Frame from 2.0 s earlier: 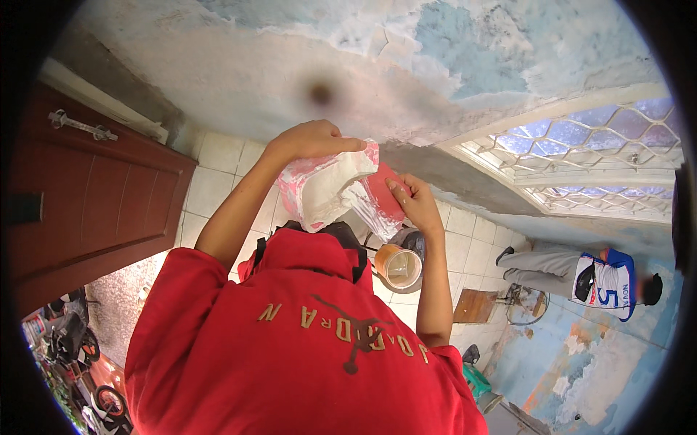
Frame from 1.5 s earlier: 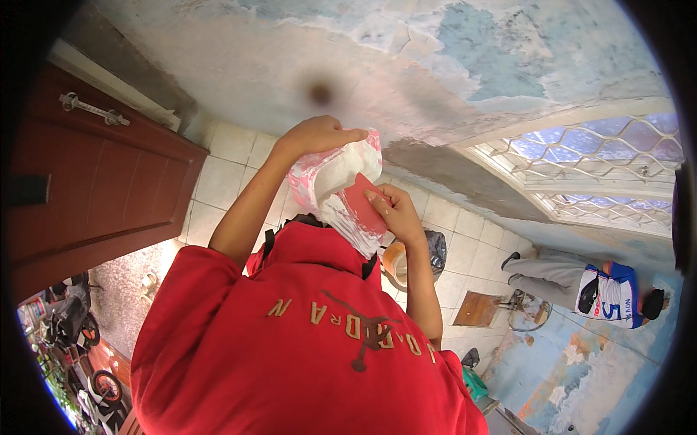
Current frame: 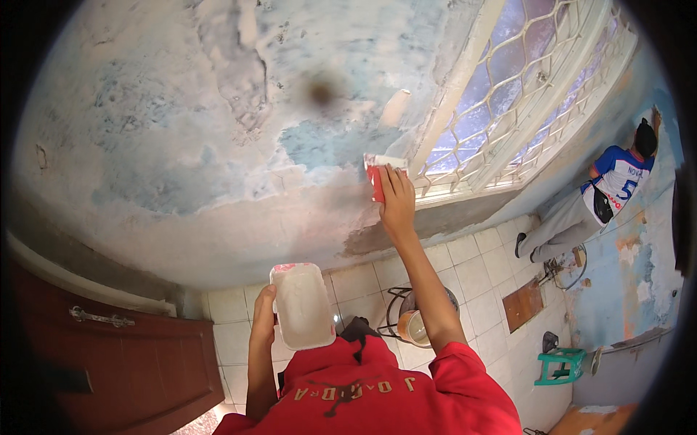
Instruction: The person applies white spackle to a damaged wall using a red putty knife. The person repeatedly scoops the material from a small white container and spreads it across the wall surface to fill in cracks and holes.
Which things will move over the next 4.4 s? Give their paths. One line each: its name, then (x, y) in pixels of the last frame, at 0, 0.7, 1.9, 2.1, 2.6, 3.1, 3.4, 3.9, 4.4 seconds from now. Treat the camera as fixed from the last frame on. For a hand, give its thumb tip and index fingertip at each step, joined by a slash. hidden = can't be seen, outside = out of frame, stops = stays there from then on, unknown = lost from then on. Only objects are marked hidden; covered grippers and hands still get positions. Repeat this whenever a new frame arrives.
white and pink spackle container: (303, 306) (303, 302) (296, 305) (301, 303) (300, 304) (298, 303) (292, 306) (295, 276) (306, 290)
red putty knife: (383, 175) (400, 137) (426, 102) (390, 164) (393, 141) (396, 133) (387, 164) (355, 231) (323, 275)
left hand: (269, 284)/(281, 283) (271, 283)/(282, 281) (264, 285)/(275, 282) (269, 283)/(280, 282) (271, 283)/(283, 280) (264, 284)/(276, 279) (257, 287)/(274, 283) (260, 273)/(271, 265) (275, 288)/(273, 277)
right hand: (387, 189)/(387, 162) (403, 156)/(405, 127) (423, 137)/(421, 102) (397, 181)/(398, 152) (399, 161)/(393, 135) (397, 157)/(398, 125) (391, 187)/(386, 157) (362, 237)/(358, 227) (331, 267)/(335, 254)

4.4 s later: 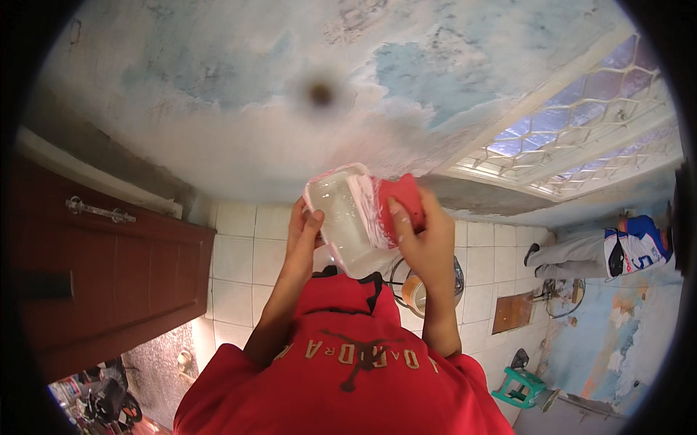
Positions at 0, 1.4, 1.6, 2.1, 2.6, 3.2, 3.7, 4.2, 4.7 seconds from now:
white and pink spackle container: (348, 220) (350, 232) (347, 232) (333, 223) (328, 223) (329, 225) (325, 226) (321, 227) (315, 224)
red putty knife: (386, 209) (405, 221) (416, 217) (519, 107) (416, 140) (421, 129) (458, 117) (421, 118) (441, 86)
left hand: (319, 208)/(314, 196) (311, 214)/(319, 206) (305, 213)/(313, 205) (290, 208)/(304, 199) (287, 212)/(298, 201) (288, 215)/(301, 206) (284, 213)/(296, 205) (281, 213)/(293, 205) (276, 214)/(287, 204)
right hand: (399, 202)/(406, 190) (417, 208)/(416, 200) (431, 207)/(426, 200) (525, 119)/(520, 106) (416, 155)/(419, 132) (428, 143)/(426, 118) (459, 138)/(465, 109) (412, 135)/(417, 110) (436, 107)/(441, 79)

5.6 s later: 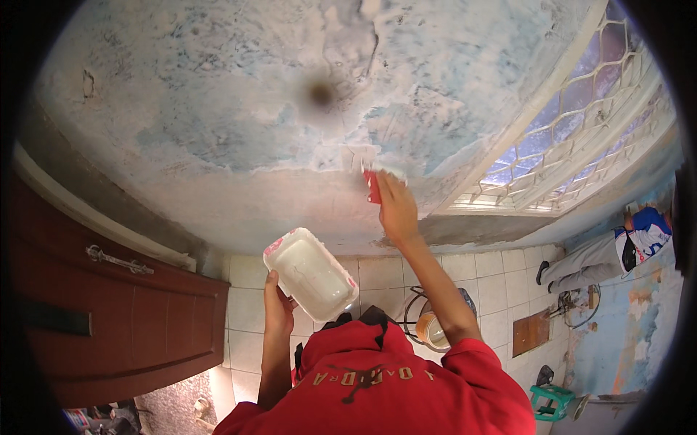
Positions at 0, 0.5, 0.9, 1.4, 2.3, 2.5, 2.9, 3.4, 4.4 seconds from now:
white and pink spackle container: (310, 275) (313, 276) (313, 279) (330, 280) (349, 289) (355, 302) (345, 302) (335, 303) (333, 296)
red putty knife: (381, 184) (379, 181) (388, 213) (391, 246) (383, 274) (394, 270) (407, 265) (400, 282) (388, 295)
left hand: (272, 272)/(282, 263) (273, 273)/(284, 262) (274, 276)/(283, 267) (289, 268)/(299, 259) (303, 277)/(316, 272) (311, 282)/(325, 278) (316, 278)/(319, 264) (331, 275)/(322, 255) (350, 265)/(336, 250)
right hand: (387, 195)/(381, 171) (379, 197)/(376, 174) (394, 213)/(395, 204) (403, 256)/(399, 243) (374, 295)/(376, 272) (377, 286)/(378, 267) (418, 266)/(422, 254) (412, 278)/(417, 256) (395, 290)/(392, 273)

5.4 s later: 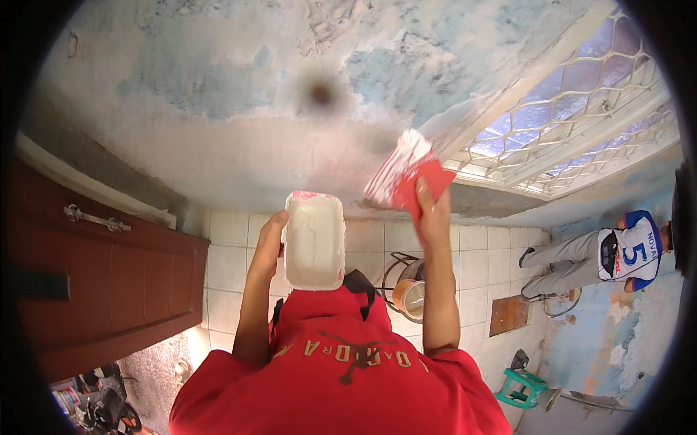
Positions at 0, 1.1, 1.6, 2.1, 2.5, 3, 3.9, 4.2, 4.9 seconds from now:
white and pink spackle container: (315, 241) (301, 234) (306, 241) (300, 244) (303, 239) (303, 237) (301, 239) (303, 237) (306, 238)
red putty knife: (409, 175) (403, 132) (411, 94) (432, 55) (387, 143) (401, 158) (430, 89) (390, 152) (387, 127)
left hand: (281, 211)/(293, 211) (269, 208)/(291, 210) (274, 216)/(295, 217) (268, 220)/(287, 218) (270, 214)/(288, 213) (272, 211)/(292, 212) (268, 214)/(287, 214) (271, 212)/(291, 211) (274, 211)/(292, 211)
right hand: (422, 180)/(421, 167) (402, 151)/(400, 125) (404, 117)/(406, 88) (434, 85)/(434, 48) (395, 156)/(391, 132) (407, 172)/(407, 147) (427, 111)/(434, 79) (395, 165)/(396, 141) (394, 146)/(393, 119)

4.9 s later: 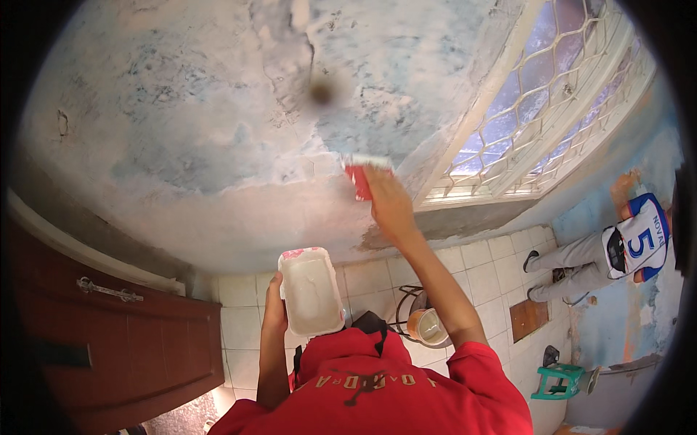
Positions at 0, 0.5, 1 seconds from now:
red putty knife: (366, 176) (388, 146) (406, 136)
right hand: (376, 193)/(369, 167) (395, 166)/(391, 137) (407, 160)/(407, 130)

